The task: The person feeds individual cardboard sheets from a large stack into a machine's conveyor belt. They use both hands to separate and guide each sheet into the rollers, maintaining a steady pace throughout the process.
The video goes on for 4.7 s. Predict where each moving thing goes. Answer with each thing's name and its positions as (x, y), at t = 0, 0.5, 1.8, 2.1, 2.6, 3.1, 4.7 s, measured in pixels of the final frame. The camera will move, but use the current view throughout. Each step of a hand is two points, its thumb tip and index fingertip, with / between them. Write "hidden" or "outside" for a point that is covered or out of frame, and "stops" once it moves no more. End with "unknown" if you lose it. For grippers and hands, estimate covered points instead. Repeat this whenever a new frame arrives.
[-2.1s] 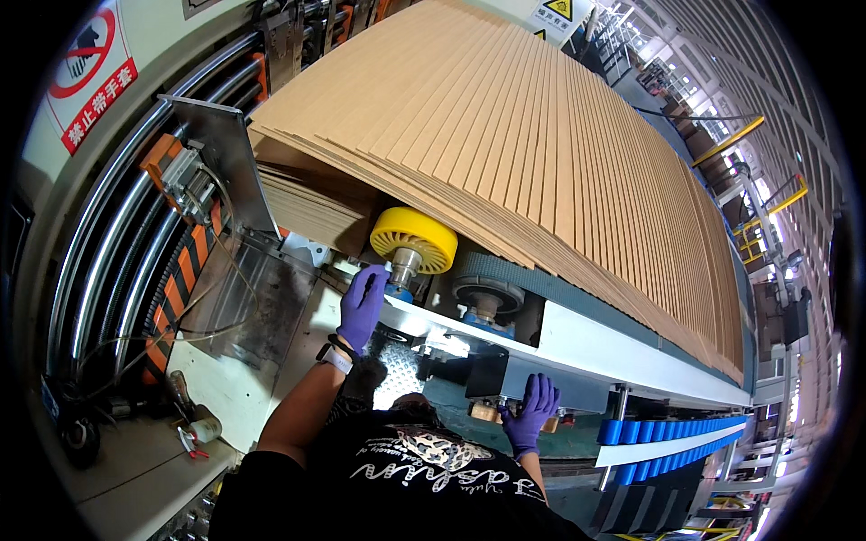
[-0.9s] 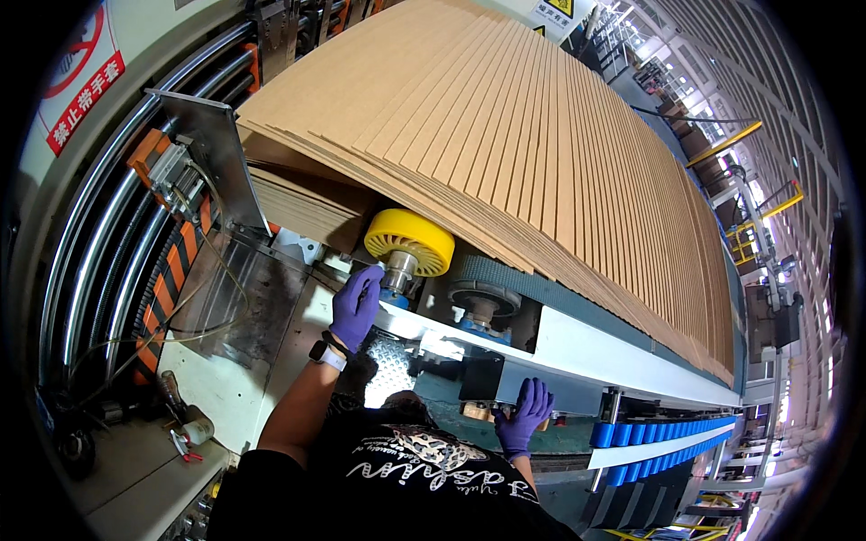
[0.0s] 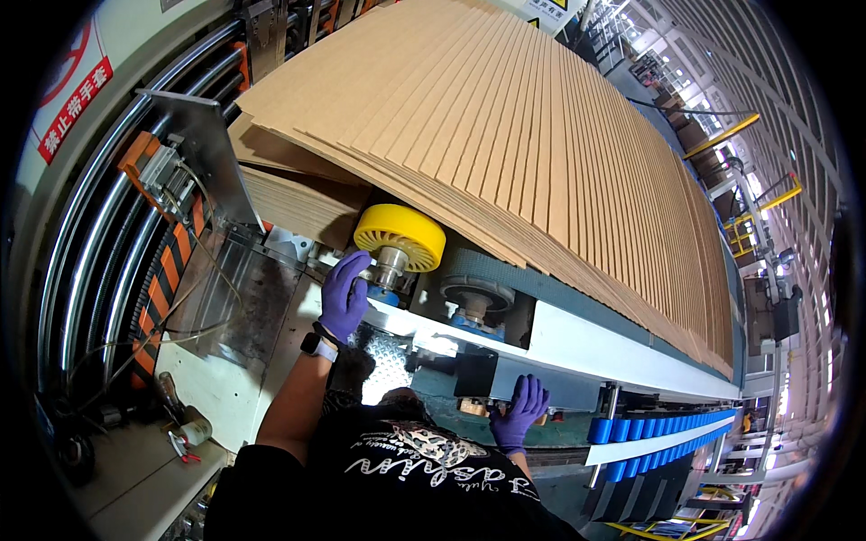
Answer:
left hand: (360, 279)/(366, 259) (362, 279)/(368, 266) (362, 277)/(366, 265) (362, 277)/(366, 264) (365, 277)/(369, 264) (341, 272)/(346, 257) (346, 262)/(355, 249)

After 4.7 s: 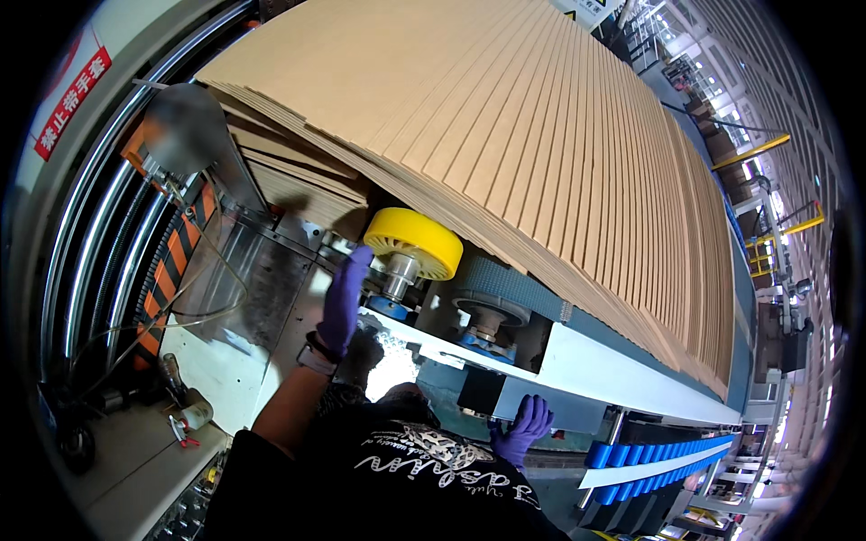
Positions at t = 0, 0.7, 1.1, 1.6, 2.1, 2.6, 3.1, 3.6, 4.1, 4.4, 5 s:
stack of brown cardboard sheets: (494, 128) (494, 128) (494, 128) (494, 128) (494, 128) (494, 128) (494, 128) (519, 128) (517, 128) (516, 122) (530, 128)
left hand: (353, 264)/(365, 248) (367, 274)/(373, 255) (371, 272)/(379, 260) (370, 274)/(381, 262) (367, 276)/(378, 268) (368, 279)/(378, 267) (289, 194)/(310, 196) (316, 170)/(324, 172) (345, 181)/(331, 168) (319, 192)/(310, 192) (358, 145)/(348, 117)

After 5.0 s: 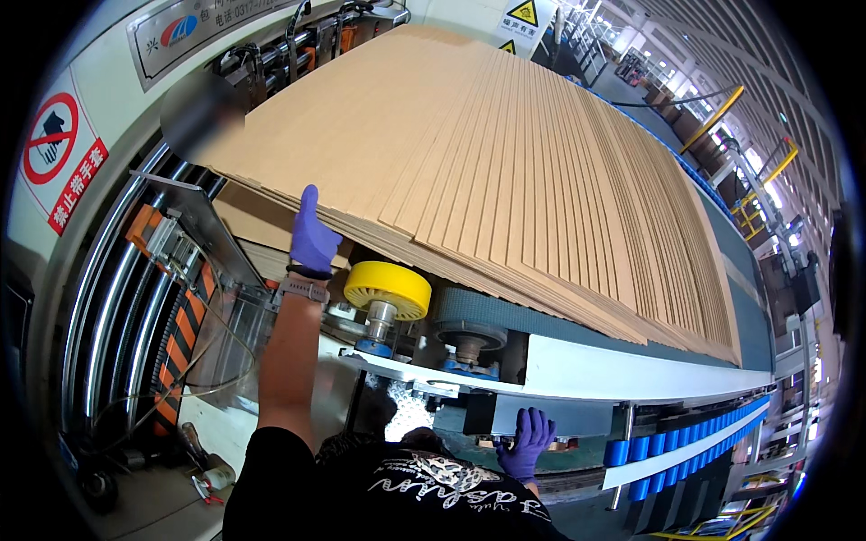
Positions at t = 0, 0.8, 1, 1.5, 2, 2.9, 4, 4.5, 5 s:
left hand: (330, 215)/(319, 191) (293, 245)/(303, 243) (325, 302)/(322, 285) (387, 329)/(372, 304) (390, 333)/(379, 311) (387, 333)/(381, 314) (385, 336)/(383, 317) (326, 301)/(325, 289) (297, 232)/(316, 230)

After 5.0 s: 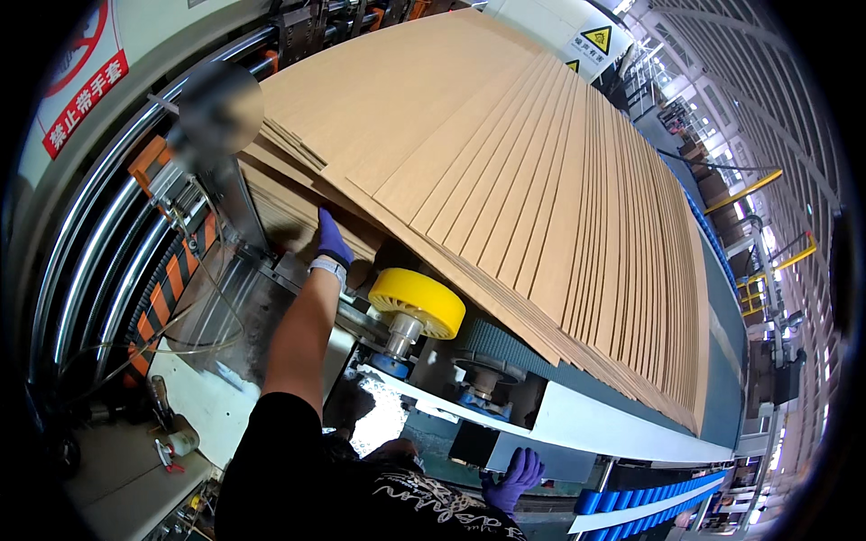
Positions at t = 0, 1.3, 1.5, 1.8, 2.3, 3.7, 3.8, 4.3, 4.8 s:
stack of brown cardboard sheets: (494, 176) (460, 169) (447, 165) (454, 164) (467, 157) (518, 195) (518, 195) (518, 195) (521, 187)
left hand: (319, 204)/(338, 205) (334, 225)/(302, 223) (341, 220)/(307, 215) (349, 223)/(309, 212) (329, 236)/(310, 232) (369, 335)/(375, 319) (369, 334)/(376, 320) (336, 301)/(347, 288) (364, 205)/(351, 161)
right hand: (484, 471)/(522, 450) (500, 472)/(533, 459) (516, 464)/(536, 458) (516, 458)/(537, 451) (498, 466)/(527, 451) (483, 465)/(517, 443) (483, 466)/(517, 443) unknown

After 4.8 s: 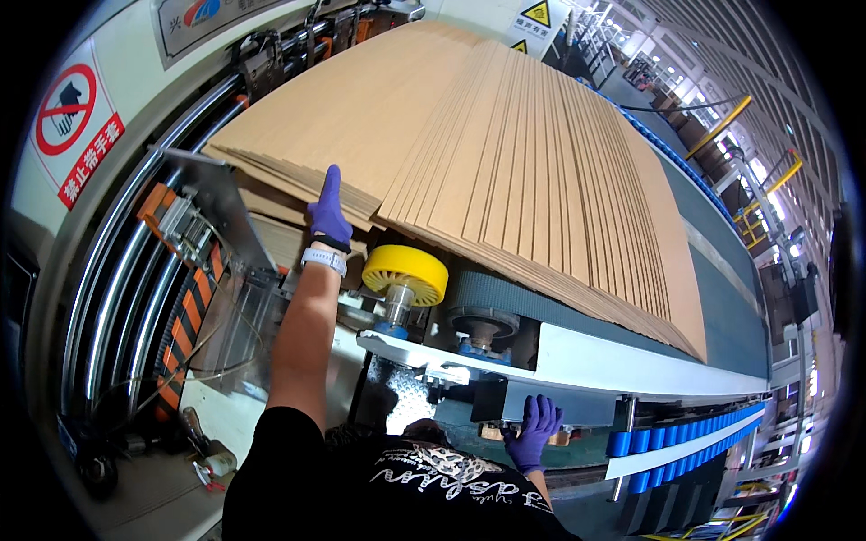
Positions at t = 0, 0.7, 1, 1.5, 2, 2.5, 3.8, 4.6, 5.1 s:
left hand: (344, 206)/(326, 172) (346, 186)/(335, 199) (316, 181)/(313, 195) (318, 262)/(323, 268) (330, 301)/(348, 303) (369, 305)/(372, 294) (373, 309)/(376, 296) (319, 272)/(339, 272) (362, 254)/(356, 250)

